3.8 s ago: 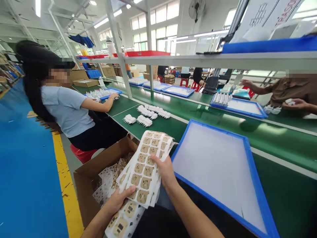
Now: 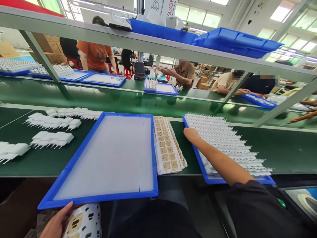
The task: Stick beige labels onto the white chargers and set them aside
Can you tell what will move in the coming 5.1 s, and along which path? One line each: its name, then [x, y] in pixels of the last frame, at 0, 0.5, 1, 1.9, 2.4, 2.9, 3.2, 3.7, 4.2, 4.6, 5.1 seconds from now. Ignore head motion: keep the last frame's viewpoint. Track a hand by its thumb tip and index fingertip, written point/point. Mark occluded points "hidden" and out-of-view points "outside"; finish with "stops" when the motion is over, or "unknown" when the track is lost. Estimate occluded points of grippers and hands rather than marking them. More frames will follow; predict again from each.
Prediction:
partly used label sheet: hidden [80, 230] outside [164, 189] [163, 198] [155, 188] [136, 166] [132, 162] stops
blue tray with white liner: hidden [115, 154] [122, 148] stops
blue tray of white chargers: [223, 145] [211, 140] [199, 136] stops
white charger: hidden hidden hidden hidden hidden hidden [190, 162] [188, 160] [187, 170] [174, 180] [169, 182]
beige label: hidden hidden hidden [164, 180] [170, 177] [180, 189] [194, 177] [201, 176] [197, 186] [181, 194] [177, 192]

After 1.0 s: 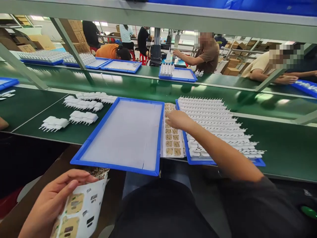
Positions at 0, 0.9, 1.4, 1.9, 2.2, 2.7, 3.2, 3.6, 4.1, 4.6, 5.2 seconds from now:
partly used label sheet: [79, 208] [168, 167] [166, 173] [159, 164] [146, 145] [143, 141] stops
white charger: hidden hidden hidden hidden [196, 151] [195, 148] [190, 156] [176, 163] [171, 163] stops
beige label: hidden [167, 160] [172, 160] [180, 171] [198, 164] [206, 165] [198, 172] [181, 175] [178, 173] [179, 169] [175, 164]
left hand: [88, 175]/[89, 174] [167, 158]/[167, 155] [173, 160]/[173, 153] [160, 151]/[162, 145] [140, 129]/[141, 131] [196, 157]/[202, 148] [190, 163]/[184, 148] [177, 172]/[176, 156] [173, 170]/[174, 156] [173, 167]/[173, 156] [173, 166]/[174, 157]
right hand: [165, 122]/[166, 119] [193, 162]/[189, 156] [174, 162]/[169, 157] [180, 172]/[179, 172] [205, 164]/[204, 164] [213, 164]/[212, 165] [205, 170]/[204, 170] [185, 169]/[185, 169] [181, 167]/[180, 167] [184, 164]/[183, 164] [180, 160]/[179, 159]

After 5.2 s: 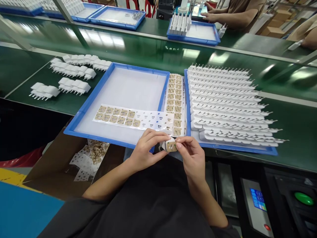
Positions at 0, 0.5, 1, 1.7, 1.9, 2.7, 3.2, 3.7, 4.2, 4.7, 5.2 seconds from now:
white charger: [169, 144] [167, 144] [168, 143] [167, 139] [167, 141] [158, 133] [119, 91] [115, 63] [114, 61] [114, 64] [114, 64]
beige label: [171, 147] [169, 145] [168, 145] [170, 148] [169, 147] [194, 132] hidden hidden hidden hidden hidden
left hand: [169, 149]/[171, 139] [167, 147]/[170, 139] [169, 149]/[169, 140] [169, 146]/[171, 147] [170, 148]/[170, 145] [157, 138]/[158, 127] [123, 94]/[118, 82] [120, 64]/[113, 57] [119, 57]/[115, 54] [136, 91]/[135, 87] [128, 114]/[132, 110]
right hand: [177, 143]/[177, 142] [174, 142]/[175, 142] [177, 138]/[179, 137] [172, 143]/[174, 141] [174, 143]/[174, 141] [200, 131]/[198, 129] [165, 146]/[161, 144] [144, 148]/[141, 146] [145, 147]/[138, 144] [156, 135]/[150, 130] [160, 112]/[157, 110]

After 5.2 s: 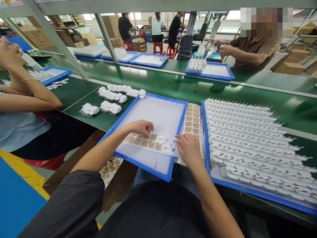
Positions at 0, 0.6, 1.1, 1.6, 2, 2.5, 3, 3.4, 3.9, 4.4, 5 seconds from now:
partly used label sheet: [157, 143] [169, 162] [170, 163] [169, 166] [166, 166] [165, 163] [159, 157] stops
white charger: hidden hidden hidden hidden hidden hidden [217, 158] [217, 158] [219, 158] [219, 173] [180, 164]
beige label: hidden [170, 153] [171, 156] [173, 157] [171, 156] [186, 145] [188, 153] [202, 164] [239, 186] [219, 190] [184, 180]
left hand: [148, 136]/[151, 133] [167, 147]/[165, 147] [168, 152]/[172, 144] [169, 164]/[177, 151] [167, 162]/[175, 150] [164, 156]/[171, 147] [188, 157]/[190, 154] [200, 159]/[199, 160] [216, 163]/[226, 159] [210, 175]/[210, 155] [183, 172]/[179, 158]
right hand: [178, 140]/[175, 137] [174, 154]/[171, 149] [174, 156]/[171, 156] [172, 161]/[173, 153] [175, 160]/[174, 157] [191, 149]/[188, 146] [188, 161]/[185, 157] [209, 168]/[208, 166] [246, 190]/[247, 188] [224, 193]/[224, 193] [187, 178]/[187, 177]

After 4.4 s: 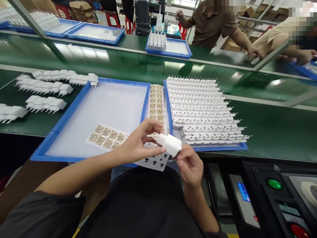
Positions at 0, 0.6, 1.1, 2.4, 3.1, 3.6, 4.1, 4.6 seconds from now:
white charger: [169, 144] [140, 147] [139, 147] [138, 146] [133, 142] [135, 145] [137, 147] [138, 145]
beige label: [174, 157] [143, 160] [146, 150] [143, 148] [140, 150] [140, 148] [142, 149] [143, 150]
left hand: [164, 148]/[162, 129] [145, 152]/[140, 141] [142, 154]/[139, 141] [144, 153]/[140, 141] [142, 149]/[137, 150] [142, 152]/[135, 147] [142, 154]/[138, 145] [140, 151]/[138, 139]
right hand: [178, 159]/[177, 159] [146, 158]/[145, 157] [151, 146]/[151, 145] [147, 145]/[148, 144] [141, 144]/[141, 142] [144, 146]/[141, 138] [149, 144]/[147, 140] [150, 155]/[145, 155]

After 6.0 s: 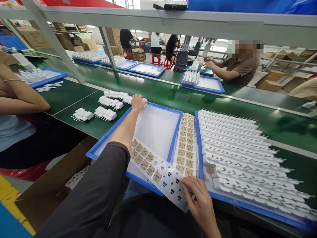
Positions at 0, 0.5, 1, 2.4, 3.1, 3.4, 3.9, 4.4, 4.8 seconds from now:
partly used label sheet: [158, 172] [153, 166] [160, 177] [158, 177] [158, 176] [157, 176] [161, 163] stops
white charger: hidden hidden hidden hidden hidden [206, 158] [206, 158] [210, 157] [184, 172]
beige label: hidden [157, 176] [166, 185] [169, 186] [170, 186] [173, 186] [183, 186] [192, 191] [185, 193]
left hand: [146, 102]/[143, 98] [162, 134]/[162, 129] [165, 175]/[173, 169] [166, 186]/[179, 173] [166, 185]/[179, 172] [165, 183]/[179, 171] [172, 161]/[174, 150] [207, 162]/[211, 159] [181, 176]/[178, 158]
right hand: [185, 185]/[181, 181] [171, 170]/[169, 164] [176, 180]/[172, 176] [169, 184]/[170, 182] [173, 184]/[171, 179] [174, 184]/[171, 180] [187, 188]/[184, 188] [195, 192]/[193, 194] [192, 191]/[191, 191]

